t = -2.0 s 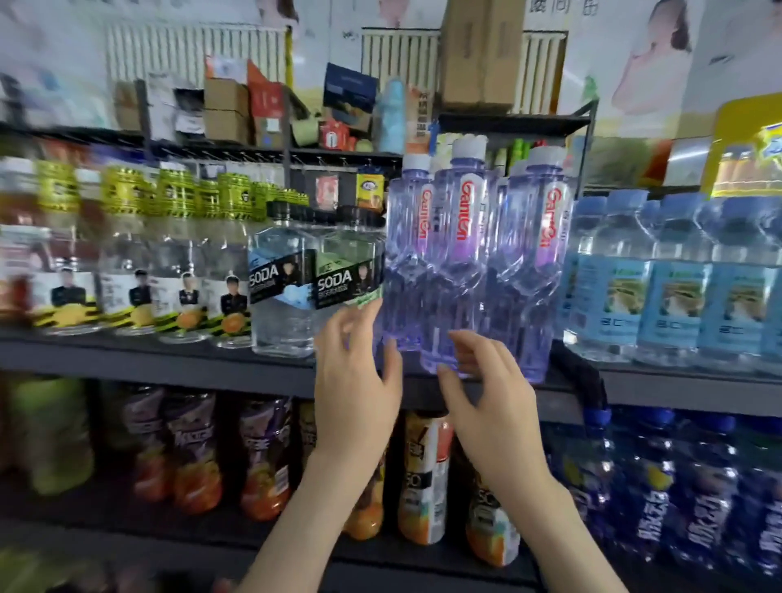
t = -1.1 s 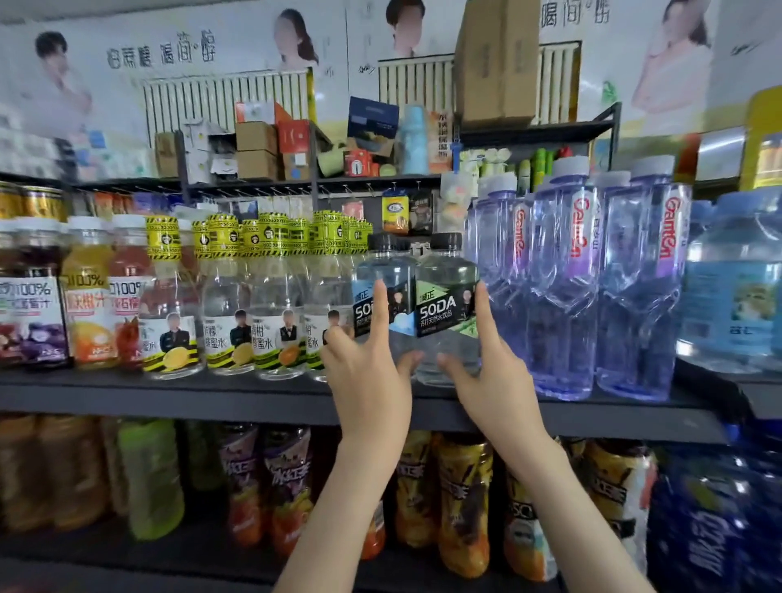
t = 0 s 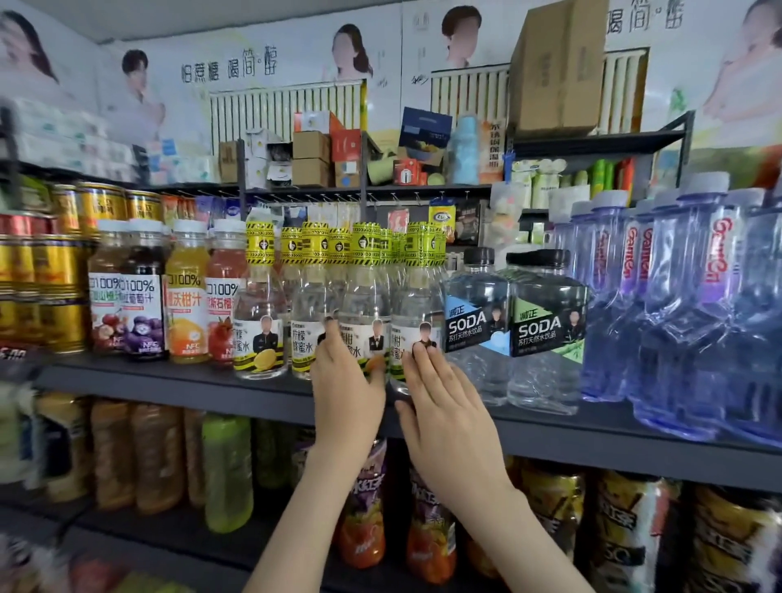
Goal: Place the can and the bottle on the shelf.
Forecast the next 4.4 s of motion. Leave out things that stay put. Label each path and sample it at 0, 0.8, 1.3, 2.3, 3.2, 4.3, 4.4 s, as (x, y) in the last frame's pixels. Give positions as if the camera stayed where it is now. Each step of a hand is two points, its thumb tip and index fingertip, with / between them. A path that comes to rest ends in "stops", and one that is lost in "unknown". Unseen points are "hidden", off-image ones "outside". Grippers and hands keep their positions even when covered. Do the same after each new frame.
light green tea bottle: (227, 471) (227, 471) (227, 471) (227, 471) (227, 471) (236, 456) (232, 456)
left hand: (380, 351)/(327, 312) (382, 351)/(334, 316) (272, 337)/(230, 306) (170, 336)/(157, 300) (204, 350)/(191, 304) (243, 497)/(222, 476) (238, 498)/(218, 476)
right hand: (404, 398)/(413, 358) (385, 391)/(400, 345) (285, 378)/(306, 338) (189, 362)/(205, 322) (235, 359)/(271, 313) (255, 530)/(266, 506) (255, 535)/(268, 511)

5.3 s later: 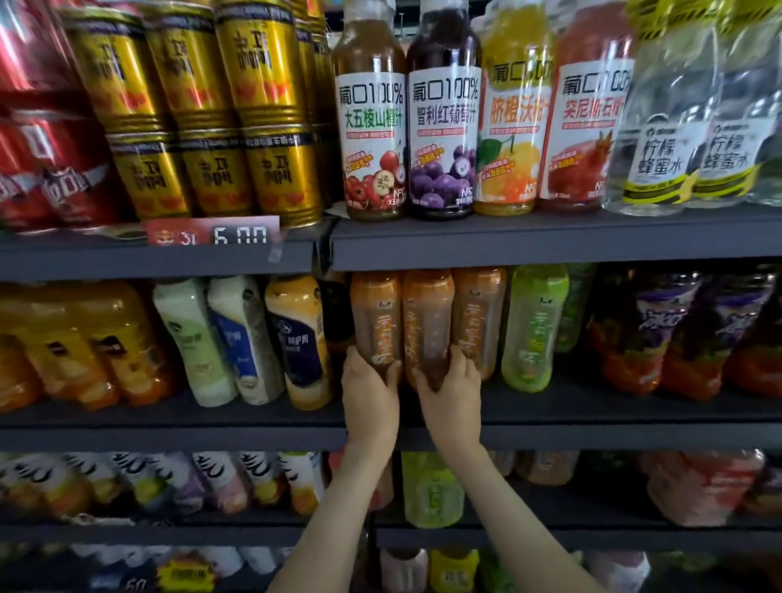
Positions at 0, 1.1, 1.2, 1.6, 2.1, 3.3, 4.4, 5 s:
light green tea bottle: (534, 328) (534, 328) (535, 322) (536, 324) (549, 318) (539, 312) (510, 326) (510, 326)
orange jasmine honey tea bottle: (478, 320) (478, 320) (478, 320) (485, 319) (491, 311) (490, 304) (489, 333) (489, 333)
left hand: (395, 357)/(361, 344) (413, 359)/(360, 332) (440, 364)/(395, 329) (502, 378)/(469, 339) (509, 351)/(470, 340) (519, 349)/(465, 330) (666, 346)/(620, 334) outside
right hand: (416, 368)/(453, 344) (456, 370)/(482, 349) (492, 368)/(529, 351) (517, 357)/(557, 327) (532, 362)/(566, 330) (537, 350)/(556, 324) (691, 351)/(712, 330) outside

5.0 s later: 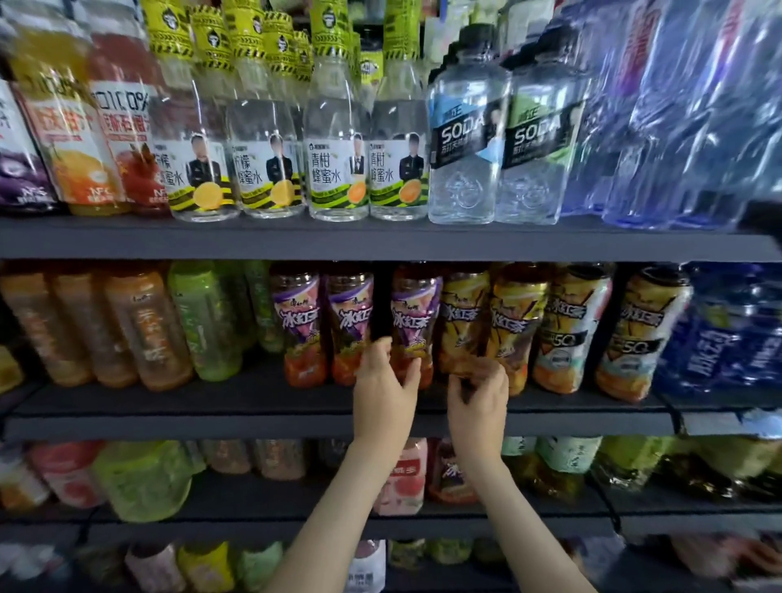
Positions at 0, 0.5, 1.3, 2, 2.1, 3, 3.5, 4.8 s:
left hand: (417, 357)/(388, 332) (420, 350)/(384, 333) (476, 347)/(440, 331) (580, 348)/(538, 323) (582, 349)/(545, 330) (706, 387)/(680, 356) outside outside
right hand: (454, 376)/(477, 359) (493, 368)/(514, 357) (503, 364)/(533, 336) (606, 364)/(642, 351) (603, 360)/(629, 346) (730, 375)/(733, 363) outside outside

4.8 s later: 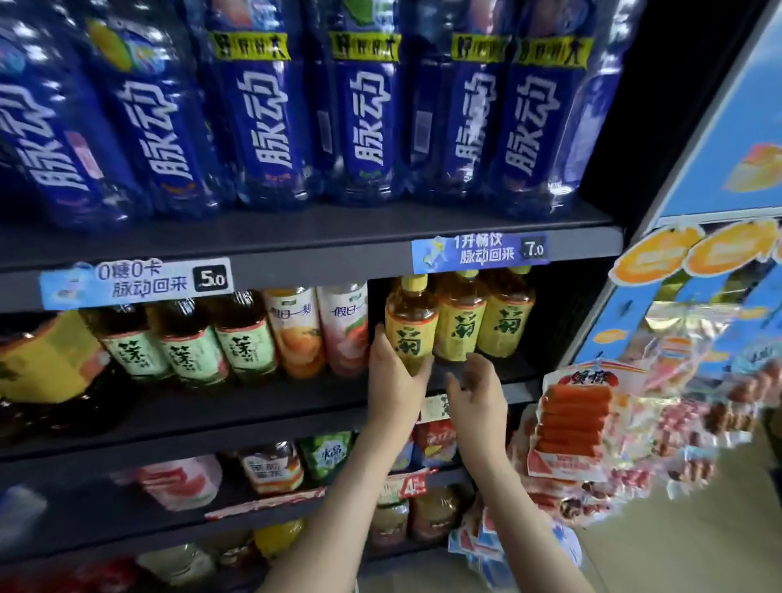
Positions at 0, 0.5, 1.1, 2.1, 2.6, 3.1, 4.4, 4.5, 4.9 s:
left hand: (432, 356)/(385, 323) (431, 341)/(386, 324) (331, 377)/(292, 357) (193, 373)/(134, 364) (193, 374)/(182, 369) (195, 401)/(151, 352) (11, 383)/outside (9, 380)/outside outside
right hand: (451, 374)/(468, 353) (455, 359)/(477, 341) (389, 374)/(408, 345) (239, 381)/(270, 355) (217, 374)/(228, 363) (209, 396)/(195, 351) (95, 377)/(105, 378) (84, 376)/(95, 376) (20, 383)/(58, 384)

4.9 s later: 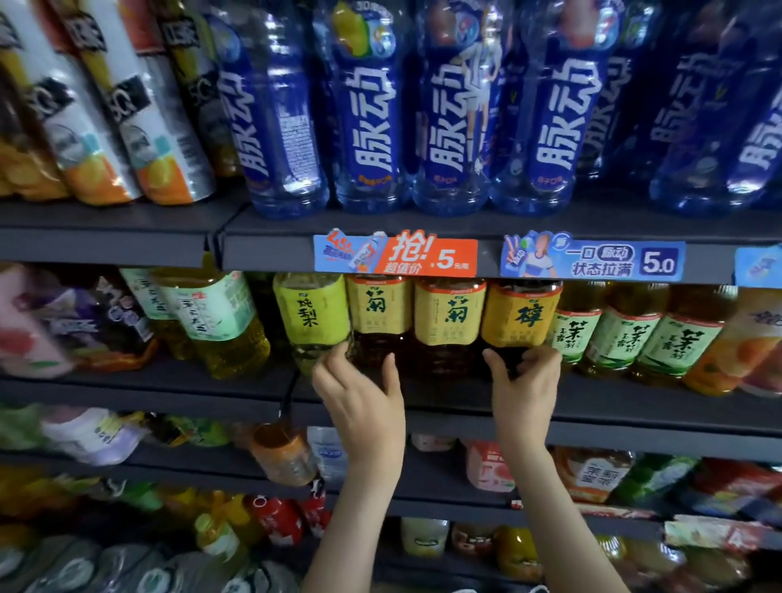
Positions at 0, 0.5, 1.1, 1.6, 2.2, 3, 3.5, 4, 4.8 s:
large pink peach drink bottle: hidden hidden hidden outside outside (38, 307) (38, 304) (53, 322) (53, 322)
large purple-label iced tea bottle: (95, 324) (95, 324) (95, 324) (95, 324) (95, 324) (97, 309) (96, 298) (88, 297) outside
left hand: (390, 356)/(346, 346) (334, 345)/(297, 327) (333, 345)/(299, 321) (240, 344)/(195, 330) (145, 363)/(114, 347) (37, 335)/outside (32, 338)/outside (105, 360)/(127, 325) outside
right hand: (488, 348)/(522, 356) (402, 360)/(415, 363) (421, 348)/(428, 361) (272, 383)/(280, 374) (210, 369)/(228, 348) (64, 332)/(133, 315) (97, 328)/(136, 301) (118, 354)/(115, 314) outside

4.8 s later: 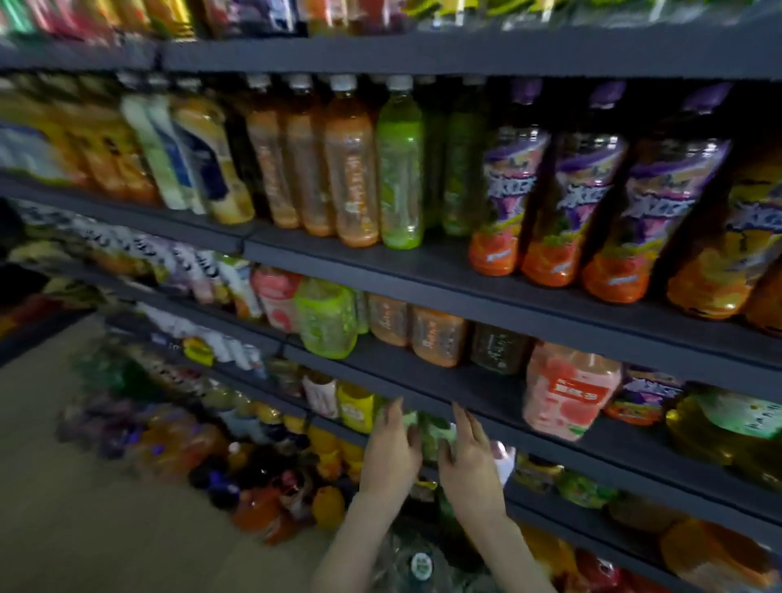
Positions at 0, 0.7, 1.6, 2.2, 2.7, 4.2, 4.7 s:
pink yogurt drink bottle with white label: (501, 461) (501, 461) (501, 461) (501, 461) (501, 461) (489, 454) (479, 457)
left hand: (414, 421)/(399, 387) (264, 344)/(269, 308) (280, 383)/(275, 348) (296, 388)/(275, 364) (307, 417)/(310, 393) (463, 437)/(438, 402) (451, 461)/(429, 417)
right hand: (442, 436)/(458, 395) (295, 354)/(339, 339) (312, 383)/(328, 368) (301, 400)/(324, 387) (329, 419)/(345, 408) (455, 460)/(505, 472) (457, 484)/(507, 491)

